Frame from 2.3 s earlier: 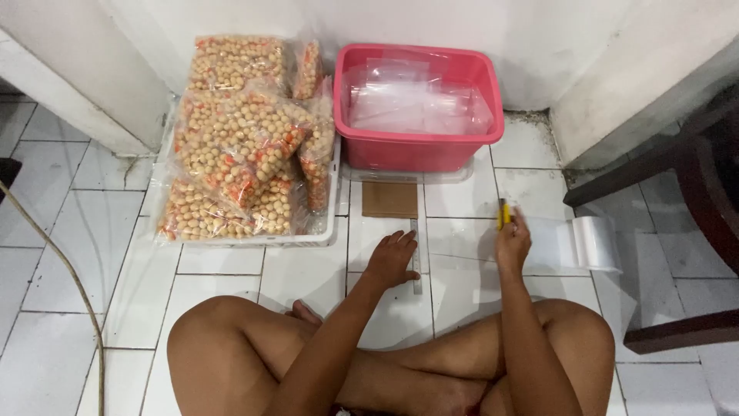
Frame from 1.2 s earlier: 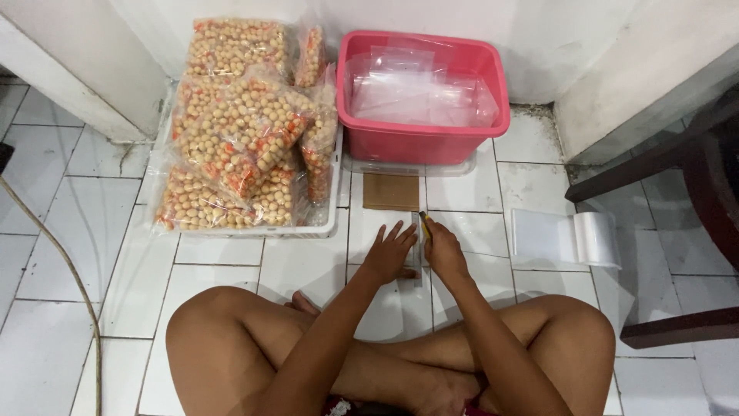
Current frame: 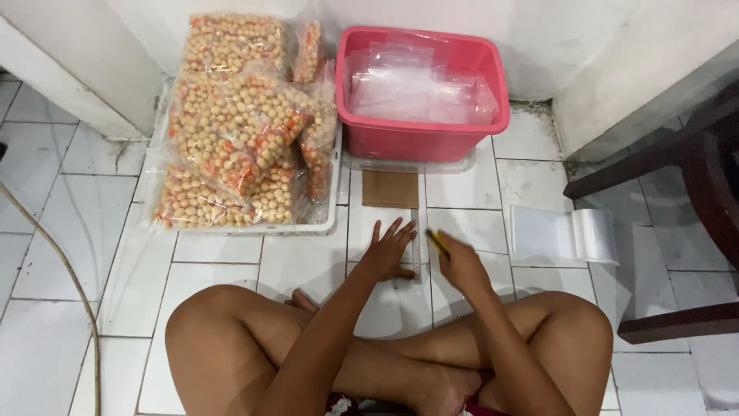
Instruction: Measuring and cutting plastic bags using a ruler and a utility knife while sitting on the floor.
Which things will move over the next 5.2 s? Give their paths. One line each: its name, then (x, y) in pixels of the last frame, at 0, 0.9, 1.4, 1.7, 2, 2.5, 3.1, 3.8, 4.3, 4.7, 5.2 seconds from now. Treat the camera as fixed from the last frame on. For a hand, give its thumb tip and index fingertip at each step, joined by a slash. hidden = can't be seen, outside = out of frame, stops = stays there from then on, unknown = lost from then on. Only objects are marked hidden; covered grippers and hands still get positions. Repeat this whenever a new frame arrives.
yellow utility knife: (439, 244) (430, 265) (438, 236) (428, 225) (426, 249) (431, 273) (424, 226) (476, 232) (480, 220) (483, 233) (483, 233)
left hand: (417, 275)/(415, 234) (415, 276)/(413, 235) (417, 277)/(413, 235) (416, 277)/(413, 234) (413, 276)/(412, 233) (417, 278)/(411, 235) (416, 276)/(412, 234) (417, 268)/(411, 232) (397, 241)/(389, 223) (399, 229)/(388, 232) (392, 253)/(388, 228)
right hand: (443, 256)/(439, 236) (434, 277)/(429, 259) (445, 245)/(439, 225) (434, 235)/(431, 216) (435, 261)/(427, 240) (441, 278)/(430, 272) (432, 236)/(427, 218) (474, 244)/(472, 218) (463, 248)/(465, 225) (446, 248)/(449, 207) (427, 239)/(428, 234)

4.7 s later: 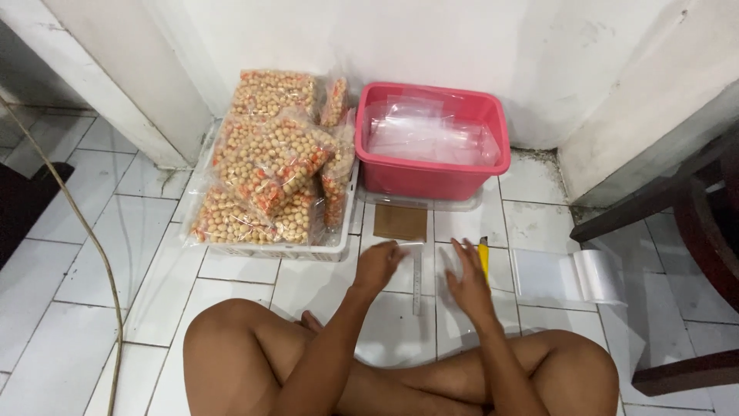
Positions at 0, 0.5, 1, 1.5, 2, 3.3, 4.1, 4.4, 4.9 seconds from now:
clear plastic bag: (406, 254) (412, 261) (417, 263) (419, 259) (416, 255) (424, 262) (422, 263) stops
left hand: (405, 256)/(396, 259) (397, 277)/(395, 255) (397, 260)/(399, 257) (397, 254)/(396, 256) (385, 254)/(389, 250) (405, 266)/(405, 253) stops
right hand: (448, 275)/(451, 237) (432, 268)/(433, 264) (437, 263)/(443, 262) (444, 259)/(449, 259) (451, 253)/(443, 251) (444, 252)/(441, 249) (437, 258)/(442, 259) (427, 267)/(441, 257) (421, 271)/(457, 238)

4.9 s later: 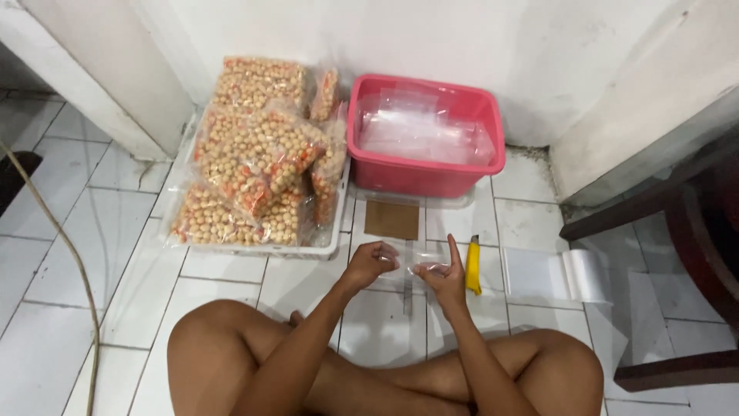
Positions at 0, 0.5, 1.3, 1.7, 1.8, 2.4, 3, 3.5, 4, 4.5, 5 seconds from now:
left hand: (397, 268)/(397, 255) (386, 257)/(384, 248) (393, 261)/(393, 251) (396, 266)/(398, 259) (396, 266)/(397, 255) (387, 255)/(387, 242) (393, 263)/(398, 262) (400, 266)/(403, 272) (391, 244)/(395, 249) (395, 254)/(394, 252) (401, 258)/(400, 252)
right hand: (413, 271)/(451, 237) (425, 264)/(449, 241) (414, 270)/(428, 247) (409, 273)/(424, 241) (411, 271)/(427, 240) (431, 262)/(444, 246) (406, 277)/(414, 258) (406, 274)/(404, 275) (428, 262)/(428, 262) (441, 254)/(439, 249) (423, 261)/(427, 251)

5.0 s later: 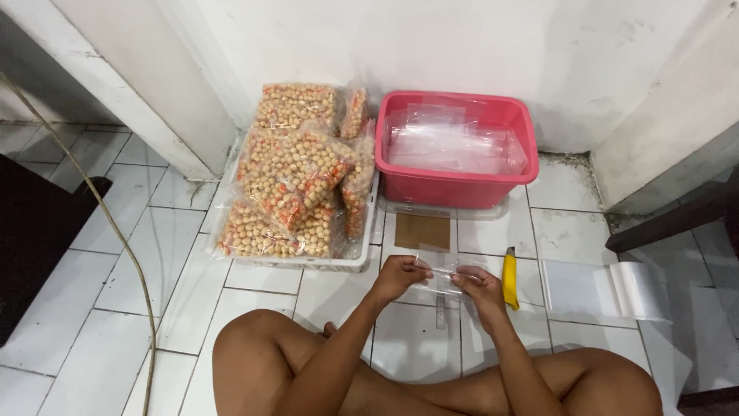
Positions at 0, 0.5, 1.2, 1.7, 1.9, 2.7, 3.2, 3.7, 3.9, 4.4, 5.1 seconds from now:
clear plastic bag: (442, 278) (442, 279) (443, 275) (442, 274) (445, 272) (448, 269) (449, 269) (444, 263) stops
left hand: (431, 275)/(430, 269) (430, 275)/(430, 271) (426, 269)/(425, 264) (425, 267)/(424, 263) (428, 274)/(427, 269) (430, 278)/(431, 271) (436, 283)/(437, 274) (430, 275)/(427, 263) (425, 259)/(422, 256) stops
right hand: (454, 277)/(458, 268) (450, 280)/(456, 270) (466, 274)/(469, 267) (467, 273)/(472, 267) (467, 272)/(472, 266) (457, 278)/(464, 267) (446, 283)/(451, 278) (476, 272)/(479, 267) (473, 273)/(476, 268) (447, 280)/(449, 275) (477, 268)/(475, 266)

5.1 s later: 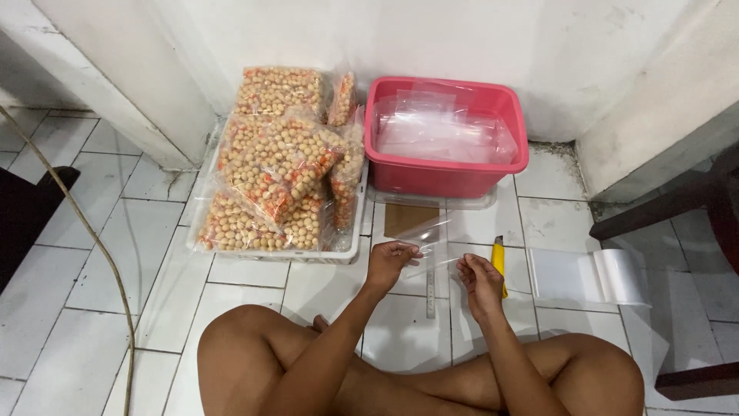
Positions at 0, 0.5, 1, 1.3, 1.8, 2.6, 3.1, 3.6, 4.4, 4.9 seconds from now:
yellow utility knife: (499, 263) (499, 263) (499, 263) (499, 263) (499, 263) (499, 263) (499, 263) (499, 263) (499, 263) (473, 251)
metal ruler: (430, 282) (430, 282) (430, 282) (430, 282) (430, 282) (430, 282) (430, 282) (433, 277) (416, 321) (416, 321)
roll of clear plastic: (618, 276) (618, 276) (618, 276) (618, 276) (618, 276) (618, 276) (618, 276) (618, 276) (618, 276) (595, 267)
clear plastic bag: (433, 247) (430, 243) (437, 268) (439, 267) (440, 261) (455, 105) (454, 130) hidden hidden hidden
left hand: (419, 249)/(419, 248) (418, 248)/(418, 246) (421, 266)/(422, 264) (422, 263)/(422, 262) (408, 311)/(396, 247) (407, 311)/(397, 244) (413, 313)/(398, 247) (417, 276)/(399, 249) (420, 298)/(404, 249) (430, 299)/(429, 271)
right hand: (469, 257)/(467, 255) (488, 252)/(477, 254) (453, 265)/(454, 260) (452, 266)/(457, 259) (455, 261)/(459, 256) (484, 107)/(508, 100) (501, 170)/(524, 153) (450, 300)/(435, 279) (464, 281)/(456, 260) (455, 277)/(442, 255)

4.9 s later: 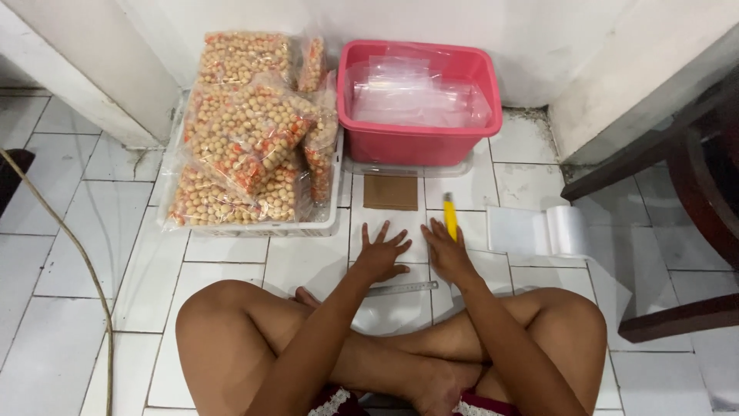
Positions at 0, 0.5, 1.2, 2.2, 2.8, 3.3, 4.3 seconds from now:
yellow utility knife: (450, 220) (459, 215) (460, 210) (475, 218) (534, 235) (556, 232) (526, 238)
roll of clear plastic: (566, 231) (563, 236) (563, 236) (563, 236) (606, 238) stops
left hand: (410, 268)/(409, 242) (402, 268)/(402, 243) (408, 263)/(403, 242) (393, 253)/(396, 241) (390, 250)/(393, 243) (380, 248)/(378, 243) (385, 254)/(383, 234)
right hand: (434, 247)/(421, 226) (447, 239)/(442, 227) (444, 223)/(441, 221) (468, 235)/(471, 217) (531, 246)/(538, 223) (556, 248)/(561, 228) (474, 250)/(476, 230)

